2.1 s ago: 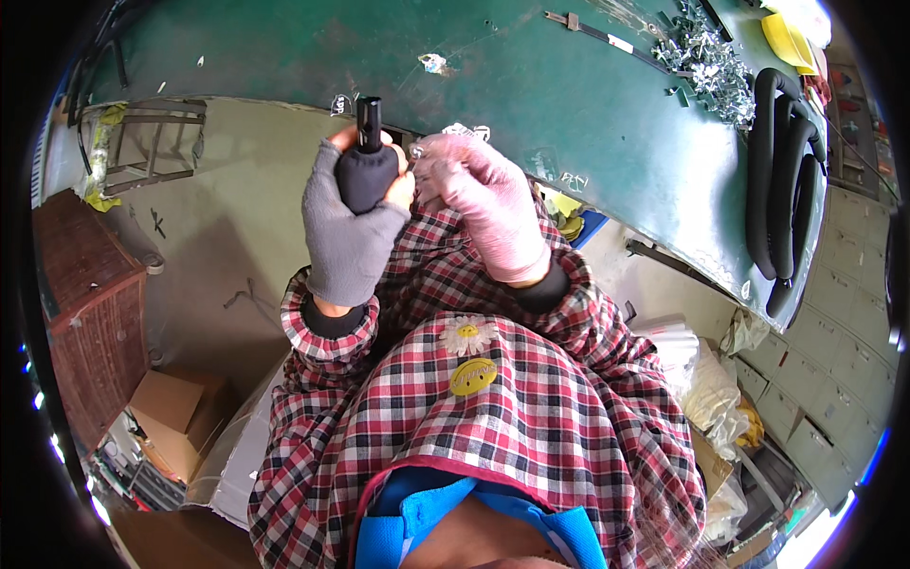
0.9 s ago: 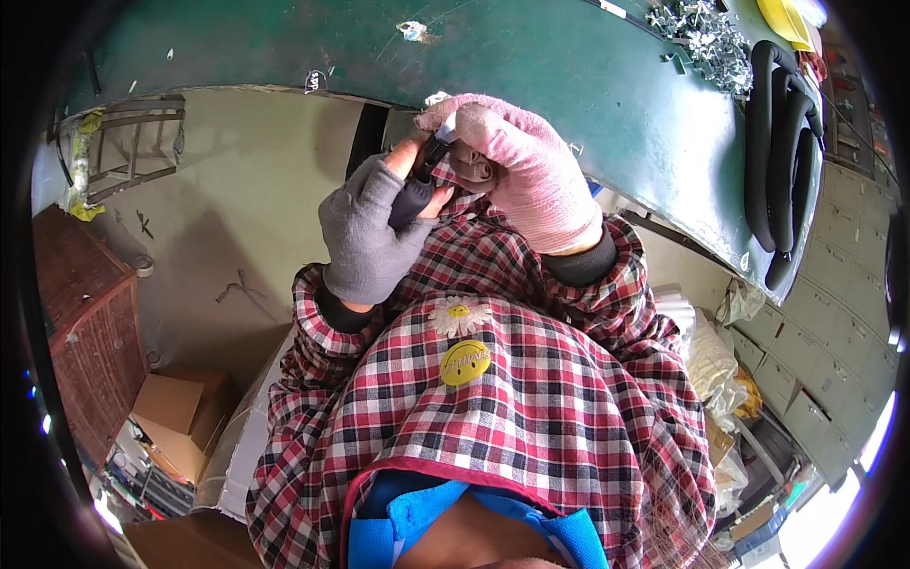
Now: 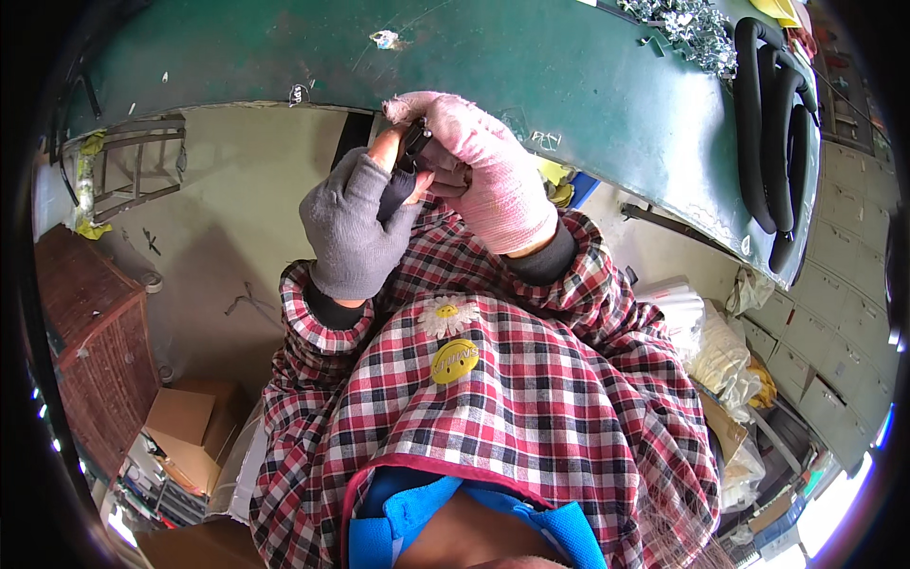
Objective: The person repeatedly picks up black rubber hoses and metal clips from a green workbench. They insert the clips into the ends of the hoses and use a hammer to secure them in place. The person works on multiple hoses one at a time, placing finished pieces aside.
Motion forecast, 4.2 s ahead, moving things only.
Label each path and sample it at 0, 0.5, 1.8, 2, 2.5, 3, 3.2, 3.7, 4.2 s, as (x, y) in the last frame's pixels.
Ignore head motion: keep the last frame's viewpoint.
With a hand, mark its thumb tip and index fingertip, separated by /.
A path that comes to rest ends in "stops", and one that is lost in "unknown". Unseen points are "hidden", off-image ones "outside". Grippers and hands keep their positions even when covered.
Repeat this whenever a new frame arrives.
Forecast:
black padded curved tube: (400, 185) (368, 156) (402, 145) (402, 157) (413, 174) (409, 172) (406, 170) (405, 165) (345, 161)
flat metal insertion tool with white band: outside outside (495, 66) (471, 83) (455, 88) (449, 88) (441, 91) (429, 92) (473, 62)
left hand: (419, 175)/(399, 122) (391, 150)/(386, 94) (402, 140)/(398, 86) (396, 153)/(396, 97) (390, 162)/(401, 99) (389, 160)/(401, 97) (390, 158)/(403, 97) (389, 152)/(402, 95) (352, 152)/(359, 105)
right hand: (446, 105)/(398, 115) (563, 21)/(558, 2) (500, 74)/(480, 73) (475, 94)/(474, 87) (459, 93)/(478, 94) (464, 93)/(489, 96) (450, 94)/(482, 93) (435, 97)/(464, 94) (469, 62)/(490, 66)

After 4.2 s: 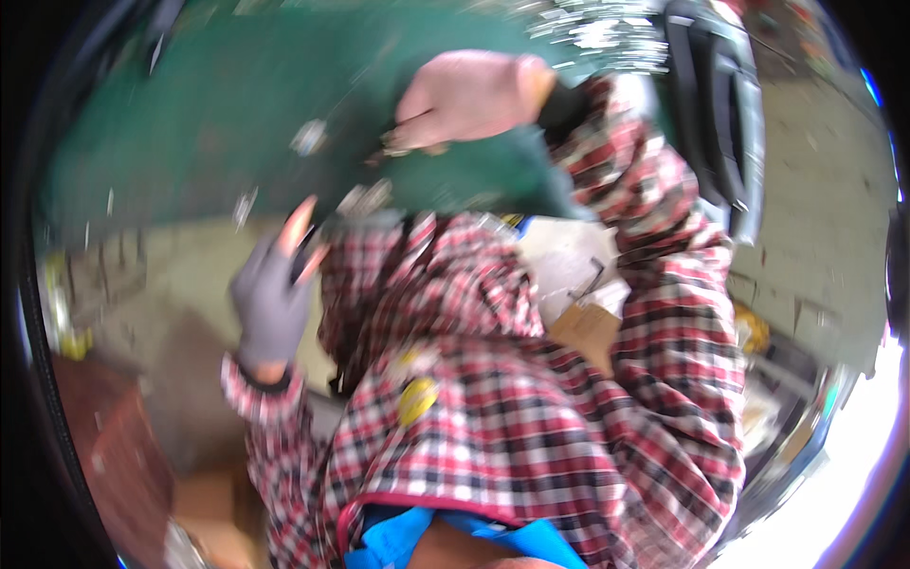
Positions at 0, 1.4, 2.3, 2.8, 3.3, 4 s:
black padded curved tube: (303, 256) (730, 74) stops
black padded curved tube: hidden outside (290, 379) (240, 253) (256, 263) (275, 256)
flat metal insertion tool with white band: (401, 144) (436, 44) stops
small metal spring clip: hidden hidden hidden (526, 50) (323, 262) (313, 246)
left hand: (307, 258)/(301, 212) outside (297, 381)/(285, 319) (272, 286)/(241, 248) (294, 283)/(261, 248) (313, 263)/(270, 236)
right hand: (397, 141)/(420, 137) (675, 60)/(684, 59) (277, 358)/(245, 358) (527, 56)/(537, 55) (334, 249)/(329, 255) (322, 235)/(307, 249)

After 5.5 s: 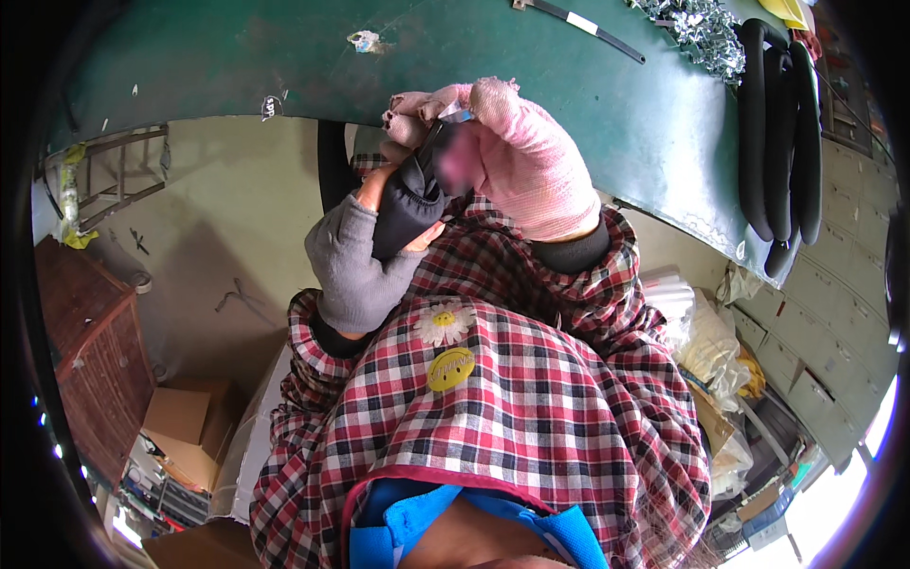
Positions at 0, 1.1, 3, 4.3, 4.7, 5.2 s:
black padded curved tube: (408, 203) (390, 183) (398, 219) (383, 207) (380, 201) (373, 194)
flat metal insertion tool with white band: (580, 21) (580, 21) (502, 115) (467, 120) (460, 117) (451, 110)
small metal spring clip: (455, 114) (437, 92) (458, 144) hidden hidden hidden
left hand: (432, 225)/(394, 164) (414, 195)/(380, 132) (396, 237)/(403, 166) (399, 226)/(402, 155) (388, 222)/(394, 151) (388, 211)/(387, 143)
right hand: (495, 93)/(442, 111) (520, 60)/(502, 31) (505, 120)/(534, 109) (478, 114)/(510, 99) (475, 116)/(509, 94) (467, 110)/(498, 109)

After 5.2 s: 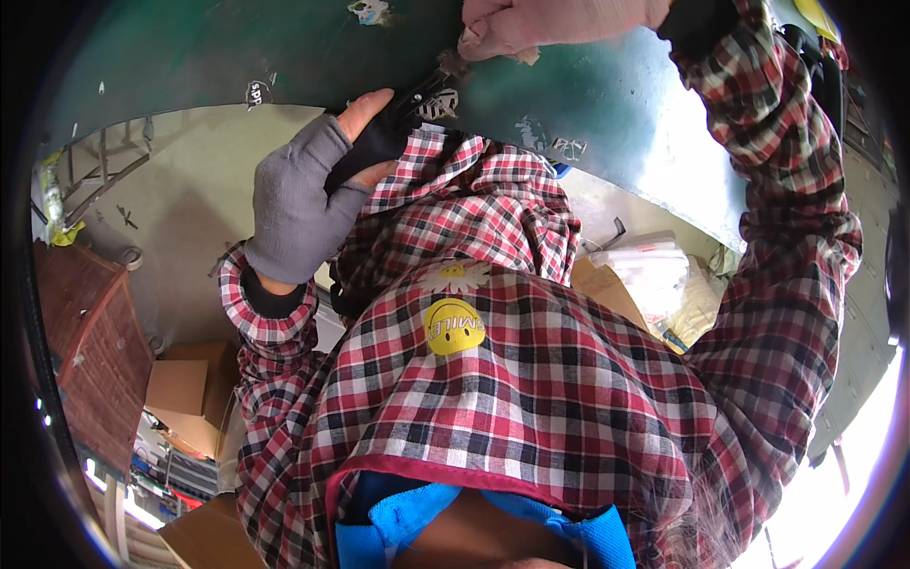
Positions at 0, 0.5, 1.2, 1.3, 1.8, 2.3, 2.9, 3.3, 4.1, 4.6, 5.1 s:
black padded curved tube: (373, 147) (249, 299) (353, 211) (342, 223) (351, 217) (337, 212) (336, 201) (336, 209) (351, 234) (328, 222) (394, 216)
flat metal insertion tool with white band: (461, 57) outside stops
small metal spring clip: hidden hidden hidden hidden hidden hidden (711, 47) (564, 138) hidden hidden (549, 99)
left hand: (389, 166)/(389, 91) (161, 372)/(146, 288) (409, 247)/(343, 146) (389, 247)/(353, 159) (396, 236)/(354, 167) (378, 222)/(343, 162) (375, 218)/(346, 156) (390, 226)/(340, 162) (383, 239)/(342, 186) (367, 230)/(330, 184) (431, 216)/(381, 147)
right hand: (480, 55)/(513, 57) (499, 119)/(494, 107) (411, 309)/(401, 263) (531, 294)/(527, 269) (715, 32)/(717, 17) (747, 70)/(751, 64) (731, 53)/(721, 46) (593, 154)/(575, 133) (414, 225)/(369, 213) (387, 220)/(355, 200) (564, 115)/(523, 90)

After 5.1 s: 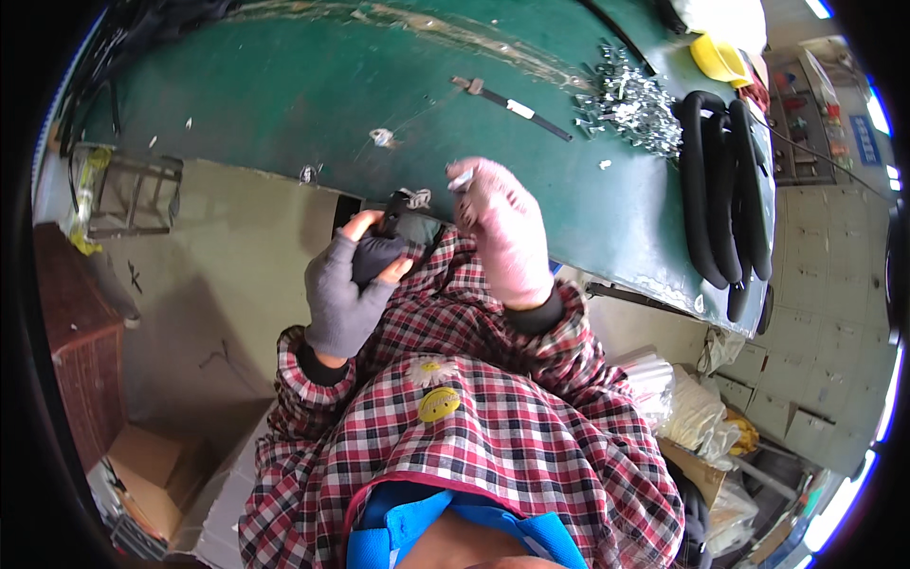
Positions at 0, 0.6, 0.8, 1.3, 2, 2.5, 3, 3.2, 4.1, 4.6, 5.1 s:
black padded curved tube: (377, 256) (397, 252) (400, 255) (381, 237) (378, 235) (378, 245) (385, 256) (384, 254) (274, 336) (598, 181) (739, 200)
flat metal insertion tool with white band: (518, 108) (518, 108) (518, 108) (518, 108) (495, 173) (458, 179) (453, 188) (445, 193) (532, 170) stops
small metal spring clip: (459, 181) (422, 187) (420, 187) (413, 185) (415, 188) (419, 199) hidden hidden hidden hidden hidden
left hand: (399, 261)/(374, 211) (409, 258)/(392, 208) (411, 256)/(395, 209) (399, 242)/(390, 190) (390, 241)/(393, 189) (387, 259)/(396, 198) (396, 265)/(408, 203) (396, 262)/(411, 200) (189, 389)/(181, 323) (656, 1)/outside (694, 294)/(696, 261)
right hand: (466, 187)/(448, 178) (434, 180)/(411, 186) (436, 182)/(414, 186) (497, 113)/(503, 98) (491, 183)/(481, 174) (455, 185)/(465, 181) (457, 190)/(476, 189) (447, 196)/(468, 192) (452, 207)/(465, 169) (638, 277)/(667, 254) (720, 253)/(754, 247)

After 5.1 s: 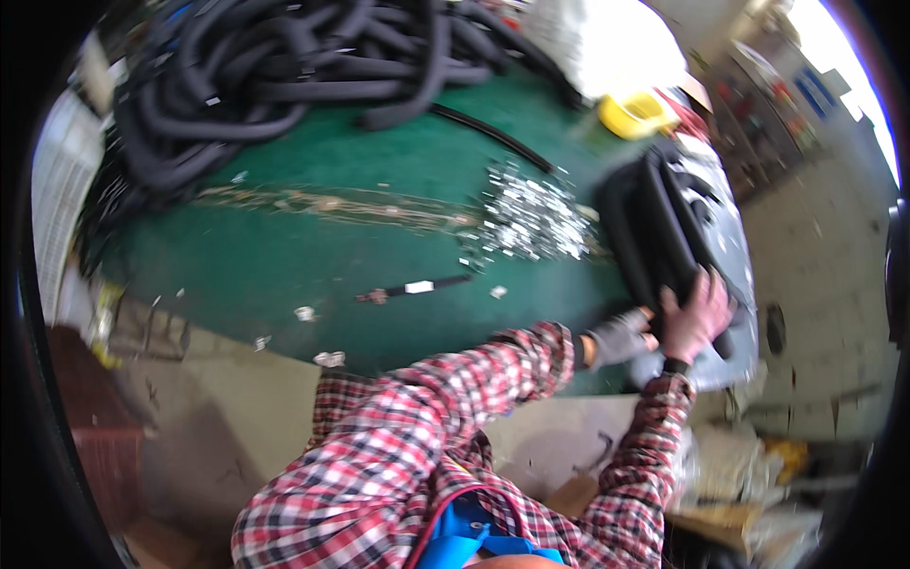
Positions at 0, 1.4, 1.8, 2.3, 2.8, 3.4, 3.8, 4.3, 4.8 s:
black padded curved tube: hidden (183, 242) (279, 384) (330, 380) (323, 373) (316, 364) (304, 365) (317, 379) (332, 381)
small metal spring clip: hidden hidden hidden hidden (513, 263) (342, 366) (341, 376) (350, 361) (354, 372)
left hand: (653, 346)/(651, 312) (181, 415)/(159, 400) (251, 449)/(230, 420) (348, 394)/(339, 360) (343, 383)/(336, 355) (341, 368)/(327, 346) (328, 373)/(318, 346) (341, 379)/(327, 354) (353, 384)/(339, 361)
right hand: (671, 295)/(704, 272) (382, 290)/(318, 264) (272, 436)/(262, 412) (473, 322)/(473, 313) (506, 269)/(509, 269) (361, 382)/(344, 367) (377, 359)/(364, 346) (363, 367)/(356, 366) (364, 360)/(342, 362)

